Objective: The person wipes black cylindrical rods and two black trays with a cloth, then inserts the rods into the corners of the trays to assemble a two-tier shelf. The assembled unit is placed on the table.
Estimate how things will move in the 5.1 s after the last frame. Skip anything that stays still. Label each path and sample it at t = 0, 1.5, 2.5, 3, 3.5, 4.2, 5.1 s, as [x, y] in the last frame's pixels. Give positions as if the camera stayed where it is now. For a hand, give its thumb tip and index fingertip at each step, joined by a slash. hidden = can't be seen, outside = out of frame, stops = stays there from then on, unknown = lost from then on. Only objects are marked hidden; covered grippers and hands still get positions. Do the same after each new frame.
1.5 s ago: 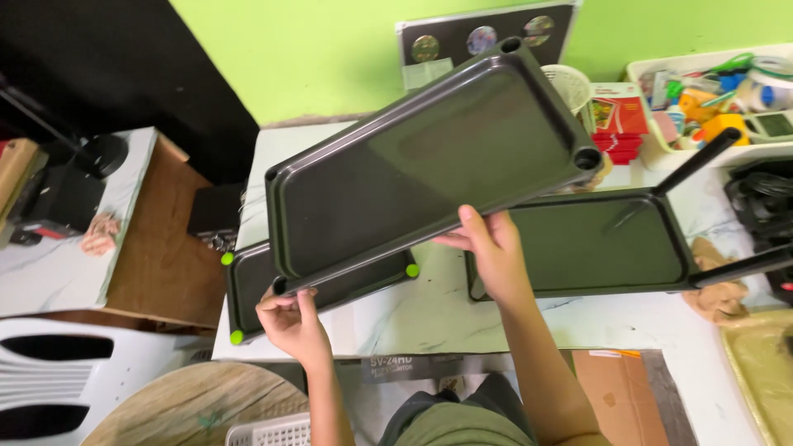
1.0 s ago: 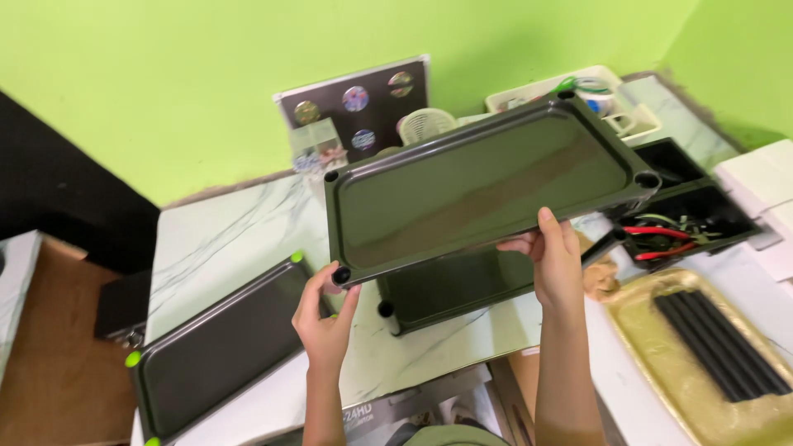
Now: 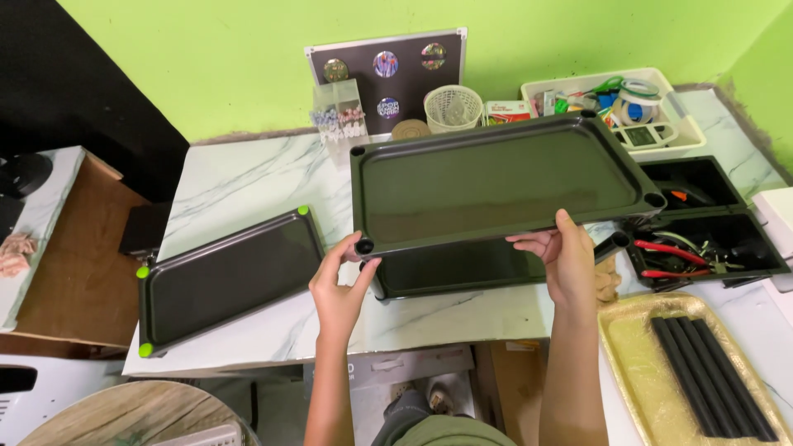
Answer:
black plastic tray with open corner sockets: [498, 183] [494, 175] [507, 146] [501, 156] [489, 176] [489, 178] [496, 169]
left hand: [376, 260]/[356, 234] [373, 260]/[353, 229] [359, 208]/[342, 180] [364, 218]/[348, 189] [365, 251]/[354, 220] [372, 267]/[359, 227] [360, 244]/[341, 210]
right hand: [563, 210]/[534, 210] [557, 205]/[527, 206] [578, 144]/[539, 154] [567, 155]/[530, 163] [549, 200]/[523, 205] [545, 215]/[529, 226] [552, 202]/[530, 199]

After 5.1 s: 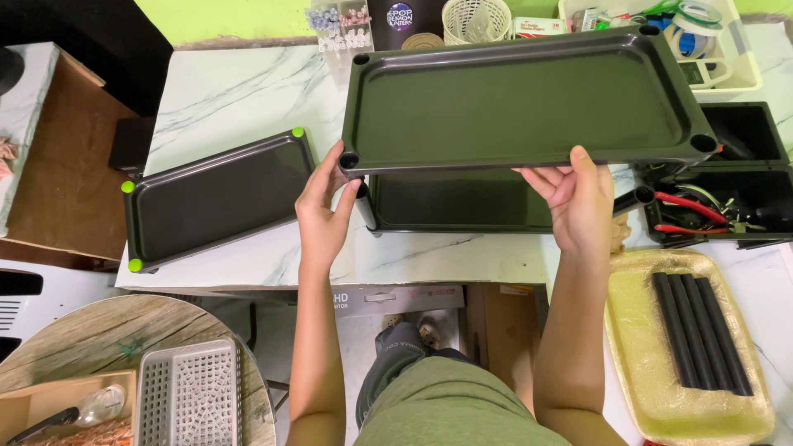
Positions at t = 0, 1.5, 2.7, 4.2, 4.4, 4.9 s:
black plastic tray with open corner sockets: [520, 103] [511, 157] [511, 115] [496, 121] stops
left hand: [359, 183]/[339, 143] [393, 147]/[401, 153] [362, 192]/[335, 146] [365, 202]/[357, 180] [366, 201]/[357, 176] [364, 198]/[345, 176]
right hand: [580, 147]/[555, 142] [608, 134]/[573, 124] [672, 141]/[670, 101] [651, 148]/[655, 107] [649, 154]/[655, 114] [658, 167]/[661, 135]

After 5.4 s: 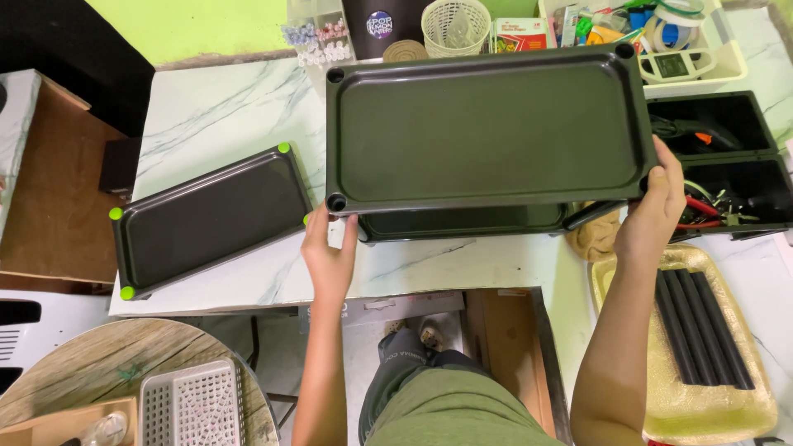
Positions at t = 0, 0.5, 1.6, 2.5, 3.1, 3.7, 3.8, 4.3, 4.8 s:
black plastic tray with open corner sockets: [487, 130] [477, 143] [467, 146] [464, 154] stops
left hand: [351, 217]/[332, 195] [298, 149]/[302, 128] [339, 106]/[334, 79] [346, 110]/[341, 85] [345, 107]/[339, 82] [347, 105]/[346, 84] [348, 106]/[346, 84] [331, 86]/[356, 85] [337, 91]/[360, 110]
right hand: [660, 170]/[651, 139] [646, 127]/[654, 97] [587, 105]/[598, 67] [589, 113]/[599, 83] [604, 105]/[605, 80] [596, 106]/[603, 78] [594, 107]/[597, 80] [611, 69]/[580, 78] [598, 77]/[579, 91]

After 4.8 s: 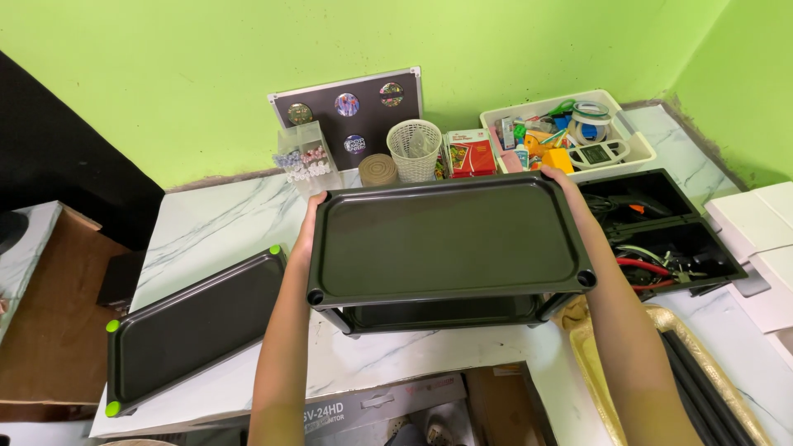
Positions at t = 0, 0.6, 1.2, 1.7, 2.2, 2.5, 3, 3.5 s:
black plastic tray with open corner sockets: [444, 238] [445, 239] [443, 248] [439, 265] [440, 240] stops
left hand: [321, 193]/[343, 207] [323, 194]/[341, 208] [343, 183]/[332, 199] [343, 193]/[346, 209] [347, 171]/[348, 169] [322, 231]/[306, 203] [298, 301]/[318, 308] [295, 301]/[308, 310]
right hand: [545, 167]/[531, 179] [548, 168]/[535, 176] [517, 180]/[521, 188] [516, 178]/[526, 192] [526, 158]/[542, 160] [591, 225]/[589, 231] [587, 275]/[559, 275] [594, 280]/[572, 283]

